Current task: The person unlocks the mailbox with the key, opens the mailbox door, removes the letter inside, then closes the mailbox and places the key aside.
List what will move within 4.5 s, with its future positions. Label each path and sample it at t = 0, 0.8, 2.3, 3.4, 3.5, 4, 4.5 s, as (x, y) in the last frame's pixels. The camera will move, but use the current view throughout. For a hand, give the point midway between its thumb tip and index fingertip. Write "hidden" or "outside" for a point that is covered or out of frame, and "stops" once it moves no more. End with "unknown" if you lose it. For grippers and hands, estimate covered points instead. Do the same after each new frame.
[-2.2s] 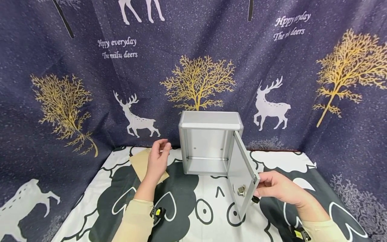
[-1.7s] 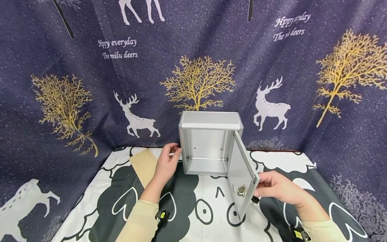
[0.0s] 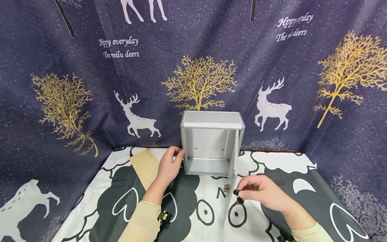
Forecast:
silver mailbox door with red characters: (233, 177) (220, 168) (211, 156) stops
bunch of black-headed keys: (238, 196) (218, 189) (197, 166) (196, 163) (196, 163) (196, 160) (196, 157)
right hand: (240, 194) (218, 189) (196, 165) stops

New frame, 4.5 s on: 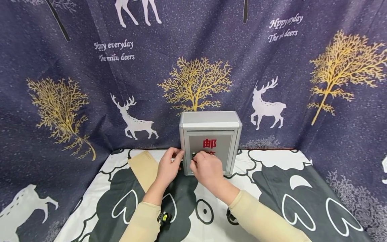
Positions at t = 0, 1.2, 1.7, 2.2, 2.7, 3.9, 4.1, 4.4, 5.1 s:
bunch of black-headed keys: (193, 157) hidden hidden hidden hidden (197, 173) (196, 175) (199, 181) (202, 187)
right hand: (195, 163) (193, 162) (192, 162) (192, 162) (193, 163) (196, 175) (197, 179) (198, 181) (202, 186)

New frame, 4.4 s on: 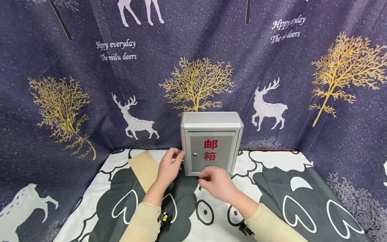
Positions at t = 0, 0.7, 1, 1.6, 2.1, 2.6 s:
bunch of black-headed keys: (200, 182) (202, 187) (203, 189) (208, 190) (211, 192) (213, 192)
right hand: (199, 181) (203, 187) (205, 189) (209, 191) (213, 192) (214, 193)

